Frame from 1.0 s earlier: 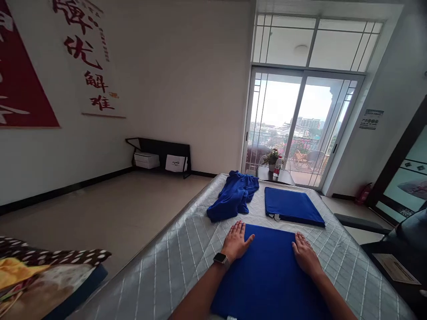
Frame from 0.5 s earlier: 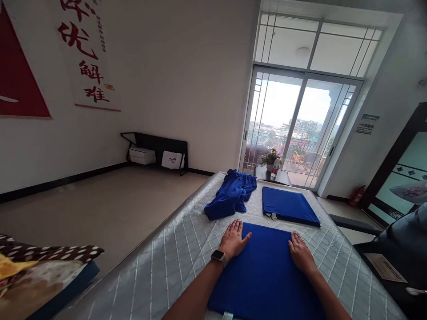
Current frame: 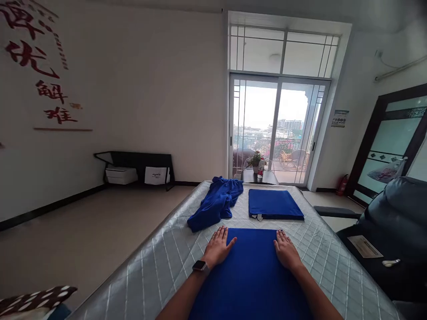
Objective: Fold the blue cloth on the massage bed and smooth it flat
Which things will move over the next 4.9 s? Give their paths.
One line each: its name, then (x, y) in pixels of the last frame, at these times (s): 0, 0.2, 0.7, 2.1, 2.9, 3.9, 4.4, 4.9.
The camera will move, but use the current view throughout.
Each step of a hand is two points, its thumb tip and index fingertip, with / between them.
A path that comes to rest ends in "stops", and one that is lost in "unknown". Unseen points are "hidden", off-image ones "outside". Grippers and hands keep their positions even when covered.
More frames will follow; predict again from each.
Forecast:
left hand: (235, 238)/(226, 228) (244, 236)/(234, 228) (282, 242)/(283, 232) (236, 237)/(231, 228) (237, 238)/(230, 229) (277, 243)/(272, 234) (233, 238)/(225, 229) (232, 237)/(225, 229)

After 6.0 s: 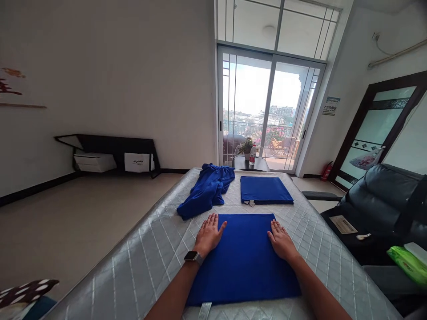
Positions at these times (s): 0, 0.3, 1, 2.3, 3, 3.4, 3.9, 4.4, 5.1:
left hand: (225, 224)/(217, 215) (250, 234)/(242, 221) (259, 230)/(252, 220) (221, 230)/(212, 220) (281, 248)/(277, 233) (272, 247)/(266, 233) (217, 254)/(211, 238) (217, 255)/(210, 237) (295, 274)/(292, 249)
right hand: (268, 233)/(271, 222) (270, 233)/(272, 222) (273, 235)/(274, 224) (272, 246)/(275, 233) (277, 250)/(275, 235) (276, 248)/(277, 234) (274, 247)/(276, 234) (275, 266)/(278, 248) (281, 272)/(277, 253)

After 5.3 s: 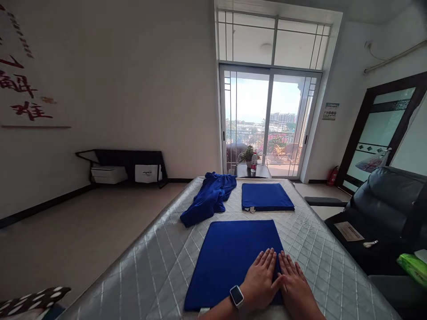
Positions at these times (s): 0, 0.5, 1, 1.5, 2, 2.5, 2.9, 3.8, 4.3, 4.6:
left hand: (282, 278)/(280, 254) (212, 281)/(206, 258) (213, 284)/(206, 259) (275, 313)/(274, 274) (241, 292)/(238, 262) (213, 283)/(208, 259) (214, 285)/(207, 260) (267, 248)/(261, 234) (219, 240)/(213, 230) (220, 240)/(212, 228)
right hand: (279, 277)/(277, 258) (278, 275)/(278, 256) (277, 291)/(279, 271) (281, 293)/(278, 273) (280, 292)/(278, 273) (282, 287)/(281, 268) (271, 249)/(271, 238) (273, 249)/(273, 237) (272, 249)/(273, 237) (269, 238)/(270, 228)

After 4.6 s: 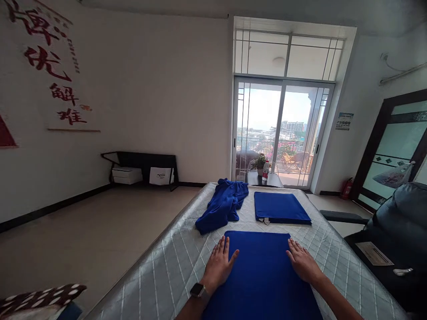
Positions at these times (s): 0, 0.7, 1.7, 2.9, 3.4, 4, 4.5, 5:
left hand: (238, 252)/(227, 238) (237, 250)/(228, 239) (258, 239)/(251, 232) (246, 245)/(239, 234) (252, 245)/(243, 234) (287, 253)/(280, 242) (244, 249)/(234, 237) (241, 249)/(232, 237)

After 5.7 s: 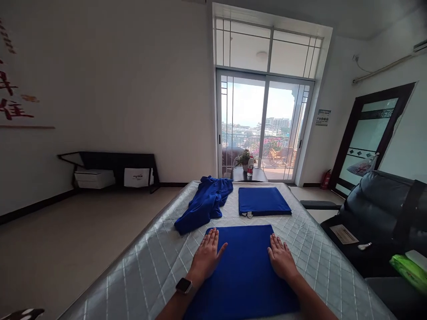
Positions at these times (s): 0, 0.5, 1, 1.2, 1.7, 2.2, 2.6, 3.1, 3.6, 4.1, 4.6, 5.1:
left hand: (228, 245)/(220, 231) (278, 254)/(272, 241) (224, 257)/(217, 242) (222, 258)/(214, 243) (221, 257)/(212, 243) (228, 259)/(221, 243) (284, 268)/(279, 249) (228, 262)/(221, 246) (215, 264)/(207, 248) (224, 264)/(215, 247) (285, 283)/(280, 259) (222, 300)/(217, 270)
right hand: (270, 250)/(271, 237) (272, 252)/(269, 239) (271, 250)/(271, 237) (270, 251)/(271, 237) (270, 259)/(272, 244) (271, 261)/(273, 246) (277, 266)/(272, 249) (273, 261)/(273, 246) (273, 264)/(274, 249) (275, 278)/(277, 259) (278, 283)/(272, 265) (276, 278)/(278, 259)

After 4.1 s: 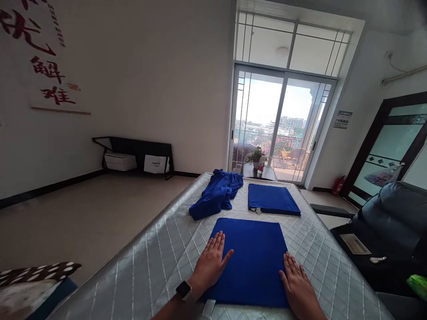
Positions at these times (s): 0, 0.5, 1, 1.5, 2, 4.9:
left hand: (234, 253)/(226, 236) (293, 280)/(288, 257) (231, 285)/(227, 258) (223, 289)/(219, 260) (221, 288)/(220, 264) (215, 297)/(207, 270)
right hand: (281, 274)/(284, 257) (284, 279)/(279, 262) (283, 274)/(285, 257) (282, 285)/(284, 265) (289, 300)/(287, 280) (284, 297)/(281, 281)

